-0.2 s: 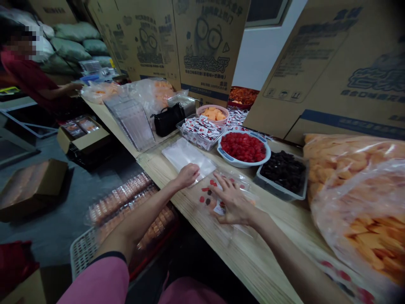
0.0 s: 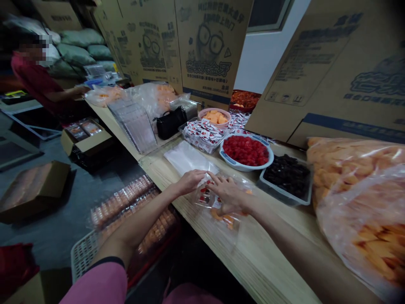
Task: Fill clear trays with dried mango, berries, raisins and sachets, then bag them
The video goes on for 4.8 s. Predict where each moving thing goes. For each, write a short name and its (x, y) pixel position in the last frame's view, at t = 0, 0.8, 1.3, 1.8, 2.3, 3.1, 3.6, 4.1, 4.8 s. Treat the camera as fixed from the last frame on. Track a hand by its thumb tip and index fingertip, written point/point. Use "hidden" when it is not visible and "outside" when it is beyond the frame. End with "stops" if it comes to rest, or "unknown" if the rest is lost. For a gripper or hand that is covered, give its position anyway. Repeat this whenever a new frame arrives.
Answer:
clear tray of dried fruit: (221, 201) (223, 201) (221, 199) (216, 196) (215, 188) (229, 197) (230, 202) (229, 201) (232, 204)
clear plastic bag: (190, 162) (190, 162) (189, 163) (190, 165) (204, 175) (230, 195) (230, 204) stops
left hand: (202, 181)/(205, 181) (196, 186)/(201, 188) (199, 184)/(202, 186) (207, 182)/(213, 181) (221, 186)/(224, 188) (226, 218)/(231, 211) (219, 228)/(232, 230) (219, 227)/(232, 228) (225, 236)/(229, 232)
right hand: (217, 212)/(205, 187) (215, 200)/(214, 180) (207, 197)/(207, 171) (204, 195)/(207, 164) (222, 201)/(227, 177) (223, 221)/(224, 210) (238, 251)/(238, 245) (253, 230)/(256, 226) (241, 217)/(251, 215)

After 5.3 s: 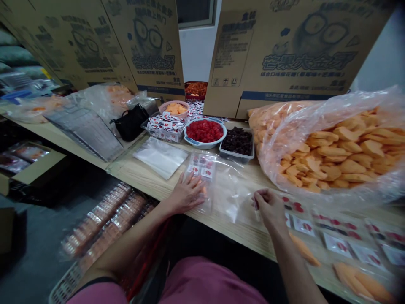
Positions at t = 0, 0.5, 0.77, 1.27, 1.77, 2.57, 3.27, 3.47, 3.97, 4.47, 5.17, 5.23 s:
clear tray of dried fruit: (297, 231) (297, 231) (297, 231) (281, 222) (312, 233) outside outside outside (319, 297) (282, 249) (257, 220) (255, 218)
clear plastic bag: (234, 194) (239, 194) (238, 201) (233, 204) (244, 204) (249, 207) (250, 208) (255, 211) (253, 213) (248, 204) (256, 222) (254, 221)
left hand: (203, 200)/(206, 183) (247, 239)/(249, 216) (252, 252)/(245, 227) (244, 244)/(242, 242) (242, 243)/(242, 244) (250, 237)/(250, 246) (264, 244)/(266, 249) (268, 253)/(277, 254) (256, 253)/(269, 258) (264, 232)/(272, 230) (276, 274)/(282, 276) (273, 272)/(277, 269)
right hand: (254, 191)/(257, 195) (266, 204)/(268, 205) (268, 212)/(268, 208) (269, 212)/(292, 206) (289, 222)/(307, 199) (328, 299)/(328, 247) outside/(283, 273) outside/(286, 258) (294, 297)/(288, 250) (262, 244)/(274, 218) (269, 245)/(270, 218) (266, 249)/(268, 219)

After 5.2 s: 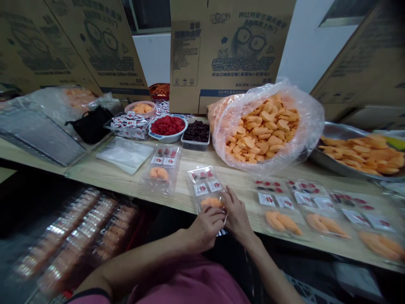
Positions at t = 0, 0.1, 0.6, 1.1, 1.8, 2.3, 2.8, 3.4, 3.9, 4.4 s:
clear tray of dried fruit: (208, 192) (206, 191) (205, 192) (161, 164) stops
clear tray of dried fruit: (277, 206) (277, 206) (277, 206) (277, 206) (269, 203) (254, 199) (241, 196) (237, 196) (249, 196) (246, 203)
clear plastic bag: (208, 194) (206, 193) (206, 196) (160, 168) stops
clear plastic bag: hidden hidden hidden hidden (124, 150) (123, 151) (125, 154) (124, 148) (199, 168) (204, 176)
left hand: (220, 229)/(225, 229) (217, 227)/(220, 224) (199, 214)/(196, 192) (145, 171)/(146, 165) (137, 161)/(137, 168) (138, 164)/(140, 165) (130, 153)/(127, 158) (128, 143)/(125, 149) (209, 191)/(211, 196) (213, 196)/(212, 198)
right hand: (220, 211)/(219, 189) (218, 214)/(218, 191) (214, 198)/(211, 190) (165, 168)/(174, 167) (259, 195)/(270, 190) unknown

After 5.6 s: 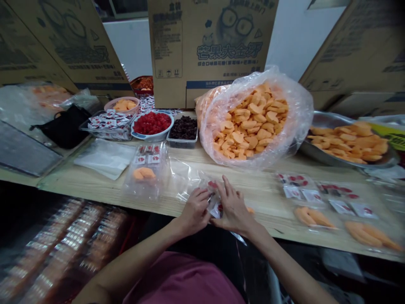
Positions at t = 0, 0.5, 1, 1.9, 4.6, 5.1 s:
clear tray of dried fruit: (225, 205) (225, 208) (215, 206) (194, 186) (181, 173) (181, 173)
clear tray of dried fruit: (306, 201) (306, 201) (306, 201) (306, 201) (260, 199) (265, 225)
clear plastic bag: (190, 182) (190, 181) (196, 181) (194, 190) (181, 177) (181, 177)
clear plastic bag: hidden hidden hidden hidden (120, 160) (214, 187)
left hand: (206, 210)/(210, 213) (212, 203)/(212, 203) (212, 203)/(212, 200) (196, 212)/(196, 204) (137, 158)/(135, 164) (228, 201)/(226, 204)
right hand: (213, 215)/(213, 183) (246, 231)/(235, 201) (230, 225)/(233, 212) (206, 212)/(210, 200) (252, 203)/(257, 182) (275, 252)/(256, 205)

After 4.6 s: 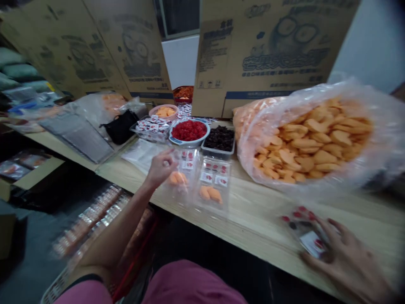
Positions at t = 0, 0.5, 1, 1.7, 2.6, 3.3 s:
clear tray of dried fruit: (313, 239) (342, 290) (332, 283) (320, 263) (283, 237) (267, 232)
clear plastic bag: (161, 162) (250, 208) (255, 212) (265, 225) (279, 236) (268, 240)
left hand: (176, 162)/(173, 168) (269, 231)/(265, 233) (273, 238)/(273, 241) (284, 248)/(288, 258) (310, 295)/(318, 293) (272, 289)/(267, 279)
right hand: (302, 242)/(310, 215) outside/(315, 249) outside/(301, 253) (297, 272)/(298, 226) (306, 273)/(311, 246) (289, 248)/(282, 237)

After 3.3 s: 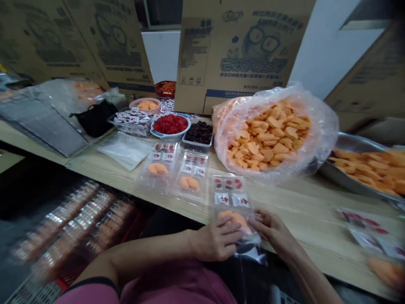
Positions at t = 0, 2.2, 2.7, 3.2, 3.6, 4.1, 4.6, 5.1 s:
clear tray of dried fruit: (232, 209) hidden (194, 172) stops
clear tray of dried fruit: (377, 245) hidden (278, 269) (271, 241) (270, 241) (268, 240) (272, 248) (273, 245)
clear plastic bag: (234, 216) hidden (193, 176) stops
clear plastic bag: hidden (194, 172) (233, 190) (228, 188) (236, 208) (234, 205) (237, 206) (232, 207)
left hand: (234, 253)/(231, 247) (204, 185)/(202, 191) (239, 216)/(238, 217) (243, 232)/(251, 231) (247, 228)/(250, 239) (247, 227)/(249, 237) (257, 241)/(255, 250) (240, 235)/(251, 241)

